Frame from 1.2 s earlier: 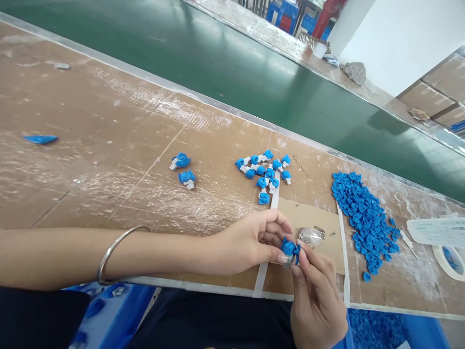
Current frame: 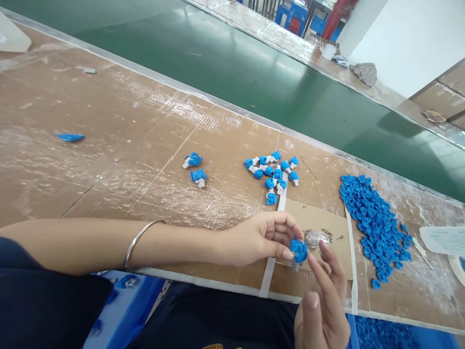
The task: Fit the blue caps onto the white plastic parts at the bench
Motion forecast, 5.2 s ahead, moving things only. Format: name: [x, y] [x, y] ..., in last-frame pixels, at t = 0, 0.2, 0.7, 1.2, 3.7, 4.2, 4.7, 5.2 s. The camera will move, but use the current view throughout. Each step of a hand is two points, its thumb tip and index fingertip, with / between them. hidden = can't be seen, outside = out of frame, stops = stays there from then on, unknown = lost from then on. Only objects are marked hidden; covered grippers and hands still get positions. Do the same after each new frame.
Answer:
blue-capped white plastic part: [298, 251] [294, 248] [285, 247] [285, 247] [153, 183] stops
small blue cap: [302, 252] [298, 247] [290, 244] hidden hidden hidden hidden hidden
small blue cap: [376, 284] [376, 284] [376, 284] [376, 284] [384, 289] [373, 284] [374, 286] [369, 287]
left hand: [299, 263]/[300, 244] [301, 257]/[306, 247] [300, 259]/[293, 250] [304, 227]/[308, 251] unknown
right hand: [312, 287]/[313, 261] [344, 292]/[347, 266] [347, 291]/[347, 272] [343, 294]/[346, 277] [383, 290]/[382, 291] [373, 291]/[372, 286] [371, 295]/[373, 281] [368, 295]/[371, 281]

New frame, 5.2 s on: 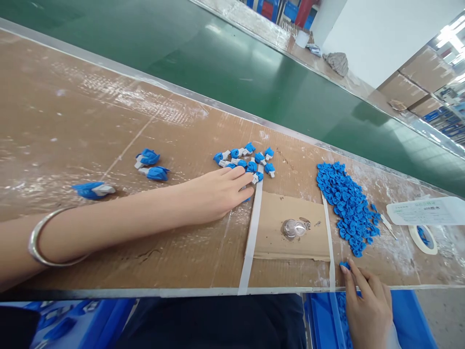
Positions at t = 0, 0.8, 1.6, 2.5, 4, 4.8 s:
blue-capped white plastic part: [245, 198] [244, 204] [262, 231] [264, 243] hidden hidden
small blue cap: [344, 266] [347, 265] [303, 231] [283, 244] hidden hidden
left hand: [234, 195]/[244, 195] [236, 201]/[238, 202] [264, 245]/[271, 238] [271, 257]/[276, 244] [207, 164]/[221, 168] [235, 191]/[231, 187]
right hand: [344, 273]/[346, 260] [346, 274]/[347, 258] [308, 236]/[300, 222] [282, 254]/[283, 233] [348, 242]/[347, 237] [339, 255]/[342, 245]

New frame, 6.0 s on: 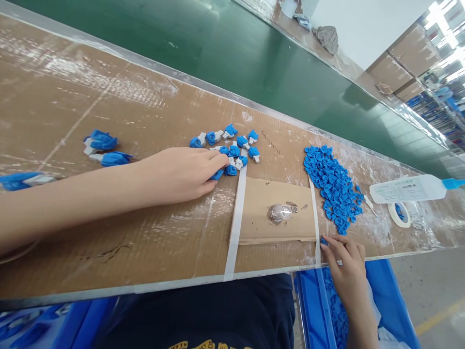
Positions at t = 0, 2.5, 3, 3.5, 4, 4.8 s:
blue-capped white plastic part: [217, 174] hidden hidden [234, 209] [242, 215] [235, 229]
small blue cap: [323, 241] hidden hidden [294, 216] [290, 219] [247, 225]
left hand: [212, 174]/[215, 173] [188, 192]/[192, 201] [193, 189]/[204, 192] [246, 220]/[255, 205] [252, 227]/[259, 206] [250, 239]/[250, 208]
right hand: [326, 246]/[323, 238] [325, 243]/[320, 231] [322, 240]/[320, 230] [297, 227]/[296, 211] [292, 231]/[301, 210] [251, 249]/[248, 229]

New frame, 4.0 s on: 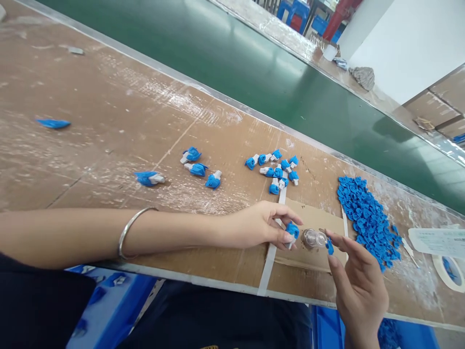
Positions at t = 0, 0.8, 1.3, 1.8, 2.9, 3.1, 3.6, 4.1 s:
blue-capped white plastic part: [291, 233] [290, 244] [282, 233] [274, 222] [224, 180] [218, 175] stops
blue-capped white plastic part: [275, 187] [275, 187] [275, 187] [275, 187] [275, 187] [275, 187] [266, 196] [285, 214]
small blue cap: [330, 246] [295, 243] hidden hidden hidden hidden hidden hidden
small blue cap: hidden hidden hidden hidden hidden [358, 252] [361, 256] [328, 242]
left hand: [301, 246]/[302, 227] [304, 257]/[296, 227] [233, 198]/[247, 211] [274, 234]/[280, 230] [254, 185]/[246, 192] [272, 187]/[272, 186] [261, 198]/[266, 194] [290, 226]/[296, 219]
right hand: [330, 258]/[343, 239] [294, 267]/[299, 247] [368, 256]/[370, 250] [362, 258]/[361, 255] [359, 268]/[353, 254] [358, 266]/[354, 255] [361, 262]/[363, 247] [326, 251]/[330, 234]

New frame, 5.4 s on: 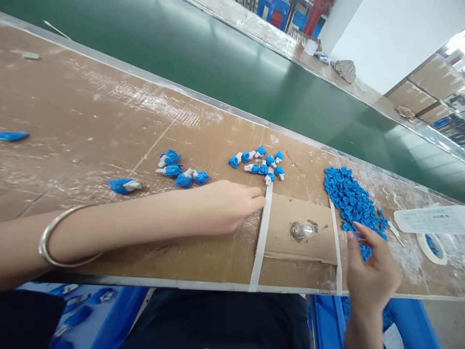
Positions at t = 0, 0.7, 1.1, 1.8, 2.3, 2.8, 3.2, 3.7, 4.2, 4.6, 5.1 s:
blue-capped white plastic part: [252, 169] [252, 169] [248, 185] [260, 191] [271, 214] [274, 230] [272, 232] hidden hidden hidden hidden
small blue cap: hidden hidden hidden [352, 234] [310, 231] [291, 237] [277, 230] hidden hidden hidden hidden
left hand: [235, 207]/[249, 217] [244, 170]/[248, 169] [242, 184]/[245, 186] [260, 200]/[270, 192] [276, 226]/[281, 213] [291, 258]/[282, 222] [285, 244]/[274, 225] [212, 191]/[213, 198] [237, 168]/[233, 161] [236, 165]/[231, 164] [235, 164]/[232, 165]
right hand: [352, 237]/[357, 226] [354, 238]/[348, 231] [354, 238]/[348, 234] [353, 237]/[352, 227] [314, 239]/[310, 227] [295, 246]/[304, 234] [278, 251]/[277, 237] [349, 229]/[346, 224] [348, 227]/[349, 219] [353, 229]/[349, 226] [353, 233]/[345, 233]

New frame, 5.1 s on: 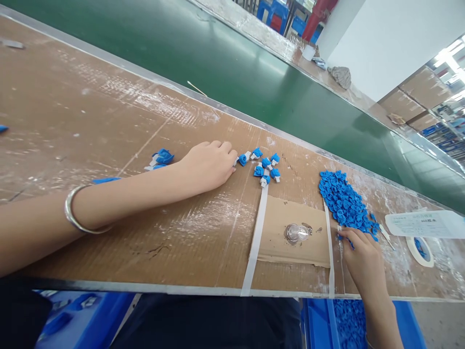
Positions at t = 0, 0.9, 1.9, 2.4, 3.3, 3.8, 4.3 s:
blue-capped white plastic part: hidden [262, 229] [272, 236] [271, 240] [198, 163] stops
blue-capped white plastic part: [243, 159] [243, 159] [243, 159] [243, 159] hidden hidden [245, 181]
small blue cap: [339, 236] [328, 236] [295, 242] [275, 240] hidden hidden hidden
left hand: [230, 166]/[227, 167] [268, 236]/[271, 235] [281, 247]/[273, 221] [278, 254]/[264, 224] [243, 177]/[250, 176] [242, 166]/[252, 163] [242, 184]/[252, 187]
right hand: [346, 236]/[339, 236] [330, 243]/[332, 229] [295, 254]/[308, 237] [274, 258]/[277, 243] [339, 213]/[336, 207] [335, 242]/[330, 234] [337, 248]/[332, 239]

